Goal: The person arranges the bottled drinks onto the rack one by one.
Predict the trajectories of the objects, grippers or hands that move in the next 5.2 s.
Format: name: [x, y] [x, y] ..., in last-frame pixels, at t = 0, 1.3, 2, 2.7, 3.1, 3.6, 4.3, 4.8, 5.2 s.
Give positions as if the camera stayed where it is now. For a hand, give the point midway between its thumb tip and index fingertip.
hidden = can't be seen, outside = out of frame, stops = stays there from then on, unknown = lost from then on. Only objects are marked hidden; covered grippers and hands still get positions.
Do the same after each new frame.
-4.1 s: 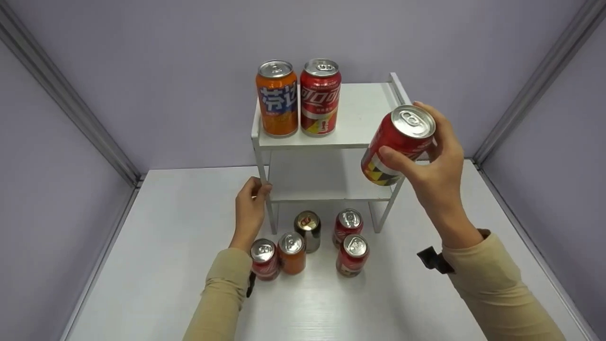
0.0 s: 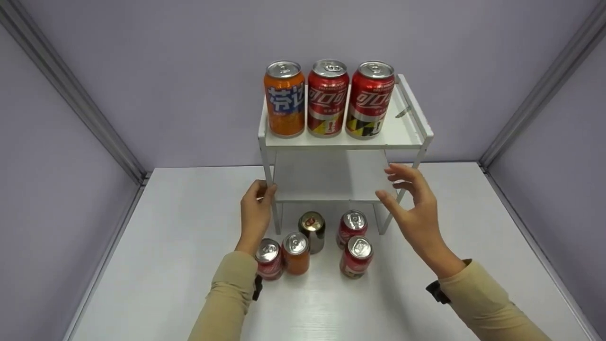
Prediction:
red Coca-Cola can: [356, 257] [356, 257] [356, 257] [357, 256] [357, 256] [358, 257] [371, 249] [390, 225] [409, 198]
right hand: [383, 178] [376, 232] [368, 245] [358, 253] [356, 253] [356, 254] [370, 245] [389, 221] [408, 193]

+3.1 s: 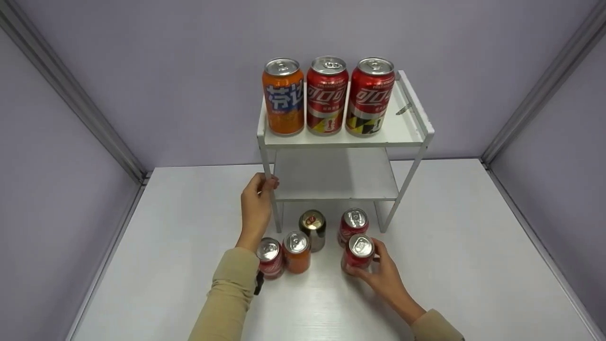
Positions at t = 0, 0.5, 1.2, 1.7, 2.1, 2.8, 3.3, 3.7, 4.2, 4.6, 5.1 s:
red Coca-Cola can: [358, 255] [359, 255] [372, 248] [391, 223] [410, 196] [416, 142] [417, 110] [414, 102] stops
right hand: [357, 251] [357, 252] [371, 243] [390, 219] [408, 191] [414, 135] [415, 104] [412, 94] stops

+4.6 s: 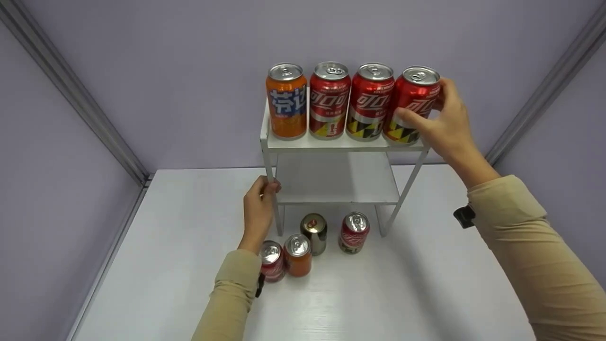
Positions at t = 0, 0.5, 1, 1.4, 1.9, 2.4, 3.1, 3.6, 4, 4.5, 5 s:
right hand: [409, 97] [409, 97] [417, 94] [436, 105] [437, 143] [428, 165] [420, 180] [411, 180] [407, 180] stops

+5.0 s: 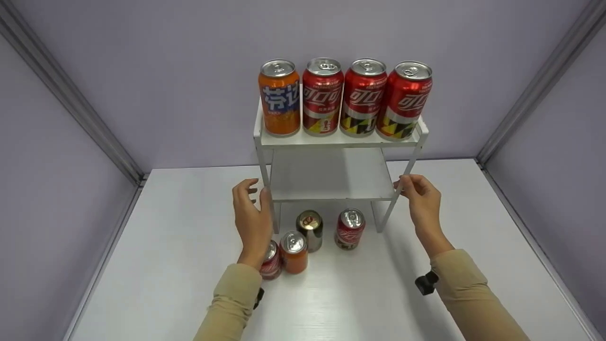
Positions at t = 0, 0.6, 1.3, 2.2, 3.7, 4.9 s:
red Coca-Cola can: [348, 229] [348, 229] [348, 229] [351, 229] [353, 233] [337, 212]
left hand: [263, 183] [326, 214] [362, 228] [361, 223] [365, 233] [350, 216]

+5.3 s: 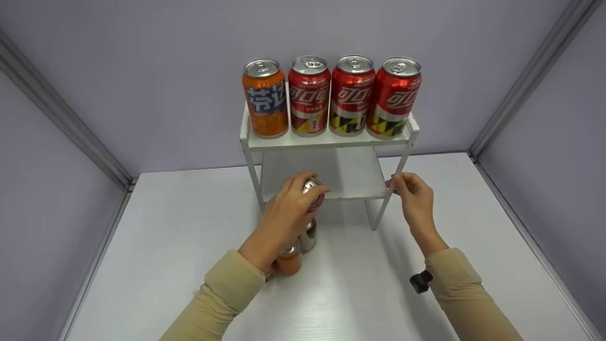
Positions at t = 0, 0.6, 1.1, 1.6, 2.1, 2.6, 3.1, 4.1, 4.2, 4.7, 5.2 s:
red Coca-Cola can: [310, 198] [293, 180] [289, 175] stops
left hand: [325, 198] [307, 180] [303, 168] [300, 162] [301, 162] [303, 180] [289, 230] [268, 257] stops

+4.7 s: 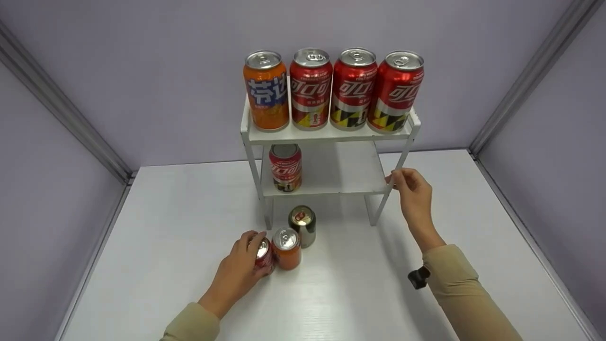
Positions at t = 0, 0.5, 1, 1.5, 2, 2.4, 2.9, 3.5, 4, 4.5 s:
red Coca-Cola can: [261, 256] [261, 259] [260, 268] [273, 280] [301, 263] [314, 232] [325, 200] [333, 174] [330, 166] [330, 166]
left hand: [270, 248] [269, 252] [268, 262] [285, 275] [311, 260] [322, 229] [333, 197] [342, 168] [338, 159] [338, 154]

